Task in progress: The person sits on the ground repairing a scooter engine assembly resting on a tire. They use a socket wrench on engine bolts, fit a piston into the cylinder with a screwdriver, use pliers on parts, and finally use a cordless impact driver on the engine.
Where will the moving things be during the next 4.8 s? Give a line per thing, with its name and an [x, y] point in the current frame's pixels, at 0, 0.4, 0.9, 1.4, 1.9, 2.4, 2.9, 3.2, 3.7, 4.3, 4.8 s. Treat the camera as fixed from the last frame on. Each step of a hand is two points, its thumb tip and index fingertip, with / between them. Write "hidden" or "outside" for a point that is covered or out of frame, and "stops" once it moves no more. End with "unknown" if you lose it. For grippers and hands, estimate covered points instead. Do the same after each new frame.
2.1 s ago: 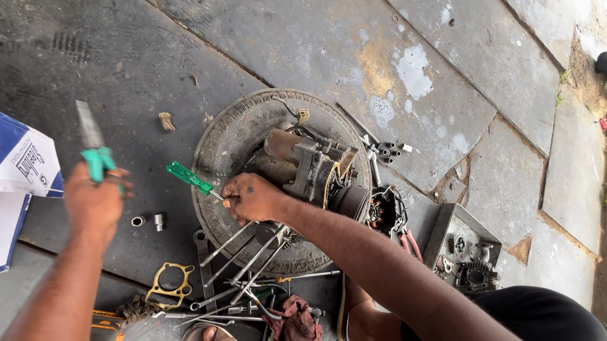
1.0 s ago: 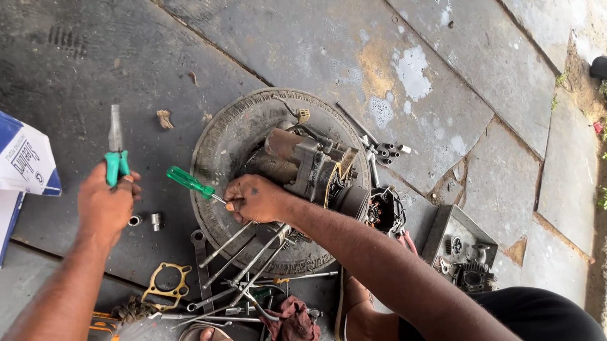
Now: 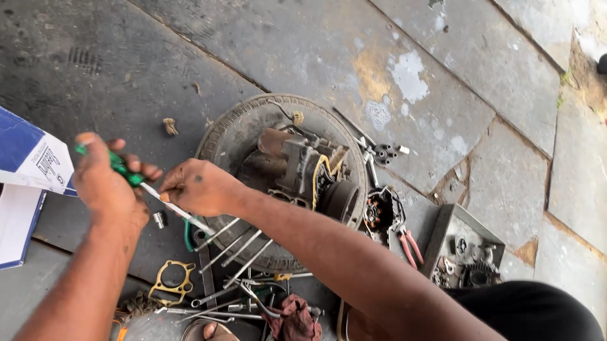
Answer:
green-handled screwdriver: [142, 185] [53, 235] outside outside [221, 314] [302, 306] [302, 319] [309, 331] [309, 330] [306, 327] [295, 315]
metal piston with pin: [269, 229] [268, 229] [218, 237] [144, 273] [292, 261] [327, 250] [321, 253] stops
left hand: [78, 142]/[118, 147] outside/[6, 186] outside outside [243, 286]/[236, 284] [340, 302]/[325, 260] [335, 299]/[316, 263] [332, 304]/[312, 267] [329, 298]/[313, 271] [329, 300]/[309, 261] [324, 300]/[307, 255]
right hand: [169, 199]/[159, 193] [256, 238]/[279, 216] [205, 262]/[218, 251] [154, 308]/[164, 281] [330, 288]/[311, 274] [372, 253]/[354, 268] [383, 253]/[351, 274] [371, 263]/[355, 276] [372, 264]/[360, 278] [372, 265]/[359, 281] [363, 271]/[349, 268]

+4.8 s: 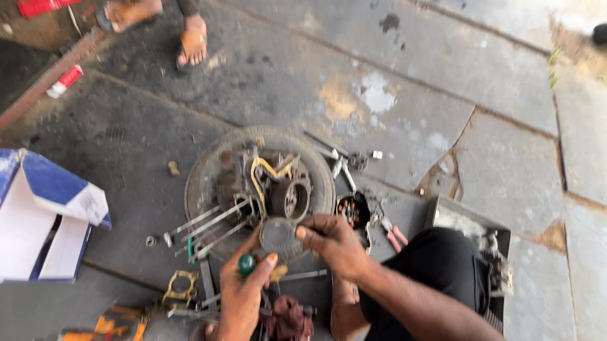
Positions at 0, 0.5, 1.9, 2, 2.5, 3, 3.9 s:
green-handled screwdriver: [252, 275] [254, 274] [252, 272] [251, 273] [249, 272] [255, 275] [247, 290]
metal piston with pin: [280, 237] [283, 242] [278, 240] [279, 241] [275, 245] [282, 254] [258, 237]
left hand: [273, 262]/[262, 232] [273, 258]/[264, 233] [275, 265]/[265, 231] [272, 265]/[263, 231] [267, 264]/[262, 232] [276, 270]/[273, 240] [255, 254]/[251, 242]
right hand: [297, 235]/[293, 237] [301, 237]/[295, 240] [298, 239]/[294, 236] [297, 240]/[291, 234] [295, 242]/[291, 234] [288, 260]/[301, 247] [300, 232]/[295, 224]

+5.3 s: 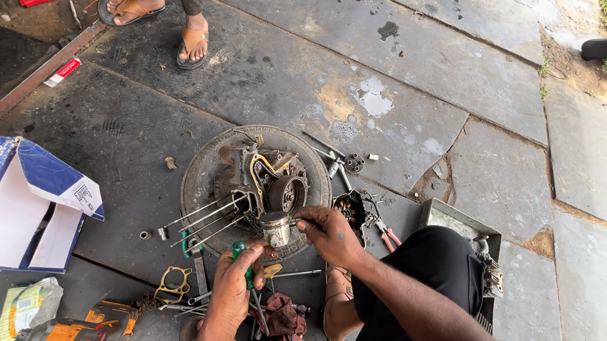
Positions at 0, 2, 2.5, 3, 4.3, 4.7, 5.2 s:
green-handled screwdriver: [251, 287] hidden hidden hidden [115, 271] stops
metal piston with pin: [276, 228] [505, 269] [418, 303] [412, 318] hidden hidden hidden
dark red rag: [281, 316] hidden hidden hidden [248, 306] [248, 275] [266, 272]
right hand: [298, 224]/[292, 218] [516, 274]/[512, 275] [411, 296]/[412, 306] [416, 320]/[419, 325] [255, 306]/[255, 280] [251, 265]/[253, 268] [272, 250]/[264, 256]

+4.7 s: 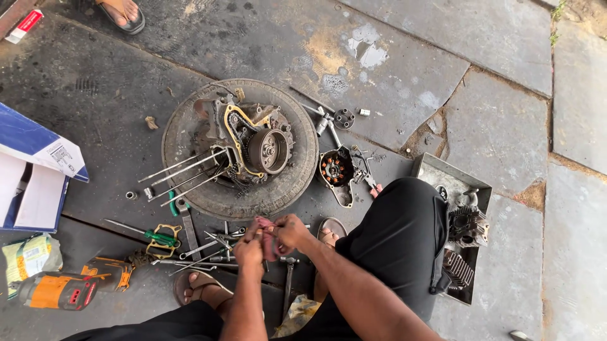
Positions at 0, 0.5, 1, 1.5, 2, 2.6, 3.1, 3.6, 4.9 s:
scooter engine crankcase with long studs: [244, 139] [244, 139] [244, 139] [244, 139] [254, 146] [254, 151] [257, 153] [257, 148] [257, 146]
dark red rag: [267, 239] [286, 237] [294, 247] [303, 258] stops
black-handled circlip pliers: hidden hidden hidden hidden [192, 244] [159, 223] [149, 216] [134, 176] [178, 133]
left hand: [262, 231]/[259, 224] [282, 228]/[282, 234] outside [253, 256]/[244, 265] [197, 238]/[201, 236] [173, 208]/[175, 215] [160, 198]/[164, 208] [153, 170]/[153, 176] [190, 143]/[181, 138]
right hand: [270, 229]/[272, 232] [289, 216]/[281, 221] [271, 253]/[269, 245] [247, 231]/[244, 218] [290, 124]/[294, 132] [284, 134]/[281, 145] [277, 143]/[285, 146] [272, 157]/[280, 155] [236, 141]/[267, 114]

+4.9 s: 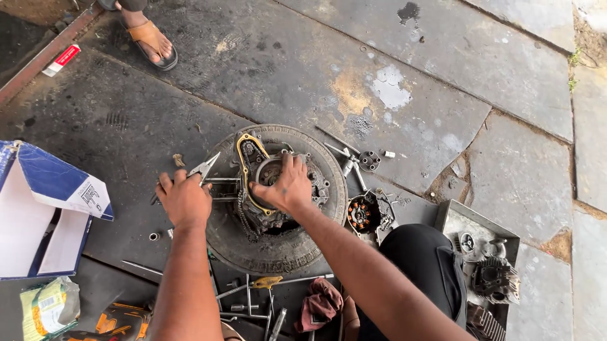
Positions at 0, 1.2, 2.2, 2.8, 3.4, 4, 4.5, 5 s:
black-handled circlip pliers: [194, 175] [202, 182] [269, 223] [282, 210] stops
left hand: [207, 186]/[197, 180] [212, 193]/[206, 187] [265, 226]/[271, 224] [271, 211]/[290, 209] [277, 215]/[294, 205] [275, 217]/[289, 207] stops
right hand: [256, 189]/[287, 158] [258, 213]/[302, 187] [278, 185]/[269, 174] [278, 185]/[274, 180] [279, 191]/[280, 199] stops

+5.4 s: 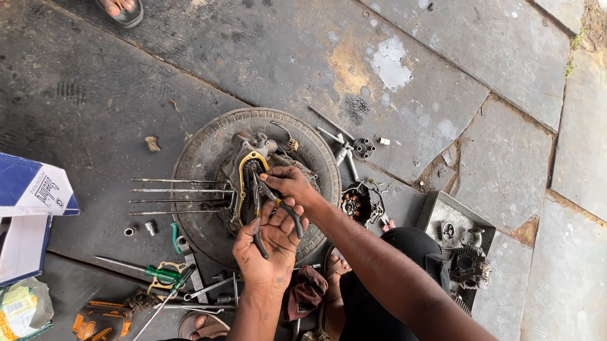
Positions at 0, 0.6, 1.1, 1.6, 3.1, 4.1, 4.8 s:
scooter engine crankcase with long studs: [260, 185] [260, 185] [260, 185] [263, 177] [268, 205] [272, 190] [266, 185]
black-handled circlip pliers: [267, 205] [269, 205] [270, 206] [269, 175] [285, 234] [195, 190] [278, 217]
left hand: [256, 217]/[278, 198] [261, 219]/[278, 203] [263, 215]/[280, 199] [257, 181]/[271, 175] [284, 248]/[291, 238] [212, 192]/[204, 186] [269, 223]/[284, 212]
right hand: [262, 176]/[261, 183] [263, 177]/[261, 183] [263, 175]/[264, 184] [287, 157]/[283, 151] [243, 173]/[250, 151] [267, 149]/[272, 131] [267, 172]/[260, 137]

